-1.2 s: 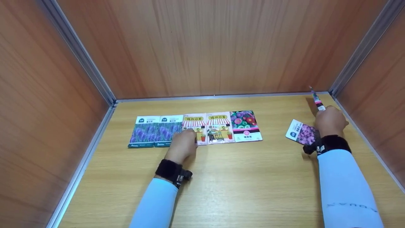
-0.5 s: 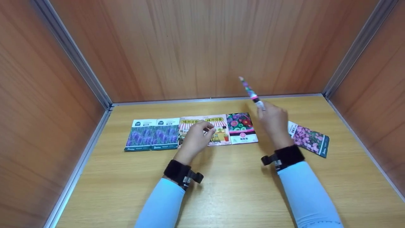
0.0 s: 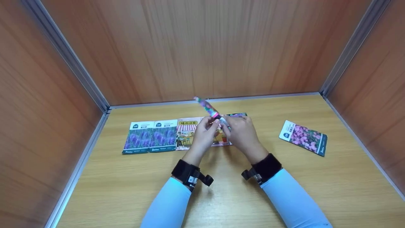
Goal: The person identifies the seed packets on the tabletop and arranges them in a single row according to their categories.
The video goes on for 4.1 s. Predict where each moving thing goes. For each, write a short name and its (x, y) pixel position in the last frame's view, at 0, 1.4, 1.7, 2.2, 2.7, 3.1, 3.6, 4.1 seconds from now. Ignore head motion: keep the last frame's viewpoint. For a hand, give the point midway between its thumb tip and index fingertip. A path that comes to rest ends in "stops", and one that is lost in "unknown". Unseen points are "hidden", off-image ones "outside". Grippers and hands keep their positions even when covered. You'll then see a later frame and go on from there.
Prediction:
multicolored aster seed packet: (211, 111) (252, 112) (267, 121) (265, 124) stops
left hand: (215, 119) (212, 129) (212, 128) (212, 129) (212, 129) (212, 129) (213, 130) (205, 134)
right hand: (219, 121) (263, 115) (275, 121) (274, 127) (274, 128) (292, 132) (301, 138) (305, 133)

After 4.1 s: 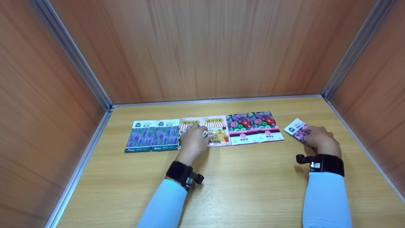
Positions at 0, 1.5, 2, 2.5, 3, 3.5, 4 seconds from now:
pink flower seed packet with white header: (304, 134) (289, 124) stops
left hand: (207, 134) (206, 141) (206, 141) (206, 142) (206, 142) (206, 141) (206, 139)
right hand: (306, 135) (286, 129) (285, 129) (285, 129) (284, 130) (284, 129) (286, 126)

